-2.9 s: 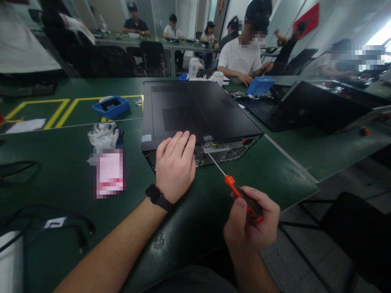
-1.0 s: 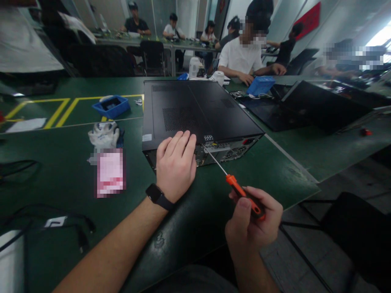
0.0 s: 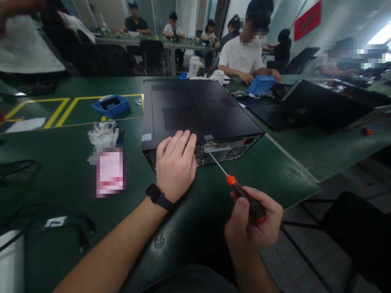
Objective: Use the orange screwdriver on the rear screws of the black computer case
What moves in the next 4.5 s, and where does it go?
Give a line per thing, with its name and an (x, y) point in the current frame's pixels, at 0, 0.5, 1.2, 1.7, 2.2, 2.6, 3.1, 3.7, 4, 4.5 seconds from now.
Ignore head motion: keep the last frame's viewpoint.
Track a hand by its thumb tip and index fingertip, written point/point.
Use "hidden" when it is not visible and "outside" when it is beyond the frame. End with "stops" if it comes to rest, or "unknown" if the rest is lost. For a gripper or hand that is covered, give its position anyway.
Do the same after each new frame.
left hand: (193, 155)/(197, 135) (193, 154)/(197, 135) (199, 147)/(202, 139) (198, 148)/(205, 144) (199, 146)/(205, 145) (200, 146)/(205, 146) (200, 147)/(203, 143) stops

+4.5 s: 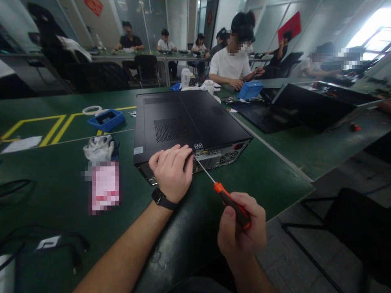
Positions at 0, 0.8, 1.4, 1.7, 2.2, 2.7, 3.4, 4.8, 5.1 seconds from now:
right hand: (227, 207)/(233, 198) (226, 206)/(230, 198) (225, 208)/(230, 199) (224, 209)/(229, 199) (226, 207)/(230, 198) (225, 207)/(232, 196) (226, 207)/(229, 197) (221, 208)/(225, 198) (221, 208)/(224, 197)

